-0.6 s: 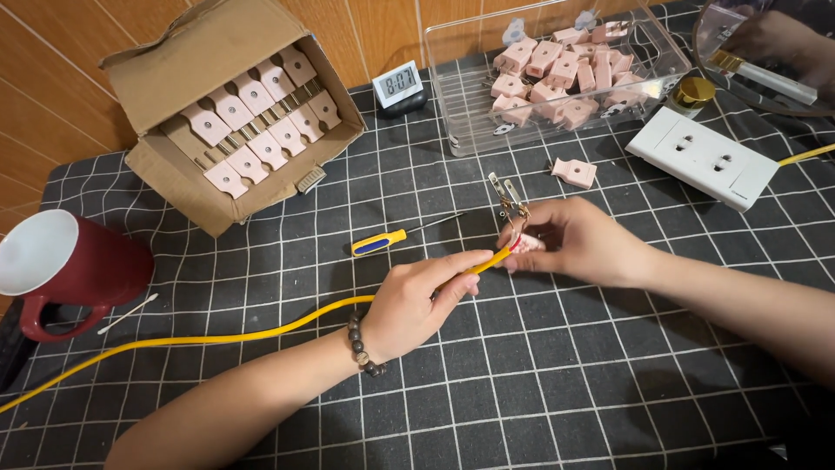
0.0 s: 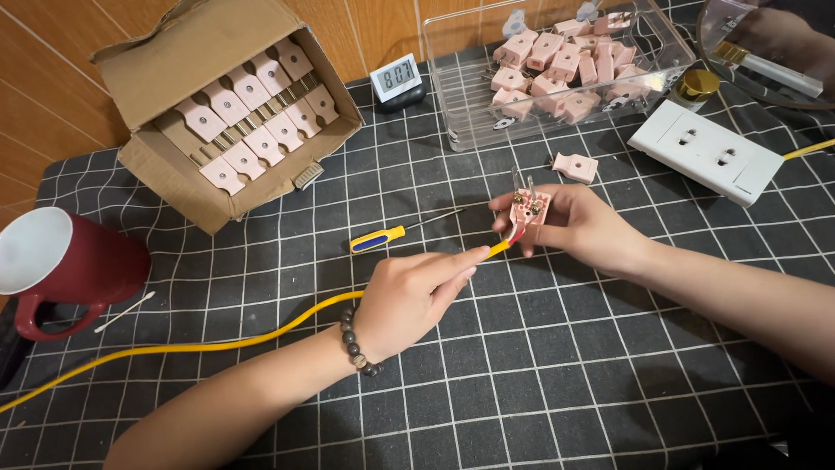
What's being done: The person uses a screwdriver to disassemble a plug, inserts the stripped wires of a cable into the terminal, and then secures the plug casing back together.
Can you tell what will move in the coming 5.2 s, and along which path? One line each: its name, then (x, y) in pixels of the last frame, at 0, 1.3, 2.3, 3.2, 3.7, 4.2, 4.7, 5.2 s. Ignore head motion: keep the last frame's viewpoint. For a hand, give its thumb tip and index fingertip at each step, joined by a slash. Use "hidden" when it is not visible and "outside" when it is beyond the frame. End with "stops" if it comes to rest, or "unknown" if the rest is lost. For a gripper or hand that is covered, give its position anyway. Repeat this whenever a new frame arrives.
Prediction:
yellow cable with metal prongs: (337, 299) (335, 299) (342, 308) (374, 310) (374, 319) (370, 320) stops
pink plug casing base half: (530, 211) (521, 216) (522, 218) (504, 240) (505, 251) (506, 255) (502, 252) (503, 248)
pink plug casing cover half: (575, 167) (575, 167) (575, 167) (575, 167) (580, 168) (566, 140) (407, 303) (407, 296)
left hand: (467, 270)/(488, 252) (457, 268)/(479, 250) (469, 278)/(494, 259) (497, 217)/(507, 213) (555, 179)/(567, 163) (548, 155)/(562, 130) (434, 272)/(441, 243) (423, 272)/(424, 261)
right hand: (511, 238)/(497, 210) (510, 222)/(496, 233) (520, 207)/(487, 206) (488, 238)/(479, 251) (485, 255)/(483, 270) (486, 256)/(489, 276) (487, 251)/(481, 269) (490, 242)/(481, 261)

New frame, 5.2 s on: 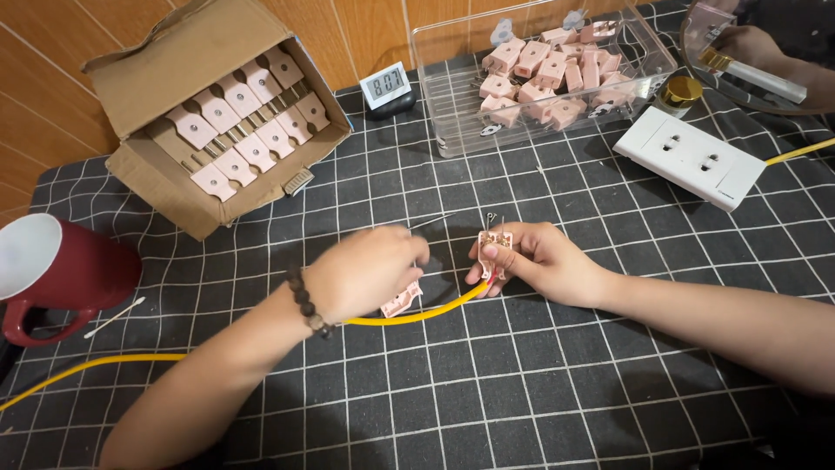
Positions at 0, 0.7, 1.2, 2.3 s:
yellow cable with metal prongs: (357, 321) (367, 322) (393, 317) (296, 324)
pink plug casing cover half: (401, 299) (447, 253) (469, 245) (499, 248)
left hand: (416, 276)/(418, 264) (449, 266)/(445, 237) (474, 272)/(479, 227) (491, 276)/(501, 255)
right hand: (482, 245)/(473, 263) (486, 241)/(474, 261) (484, 243)/(474, 257) (483, 276)/(470, 260)

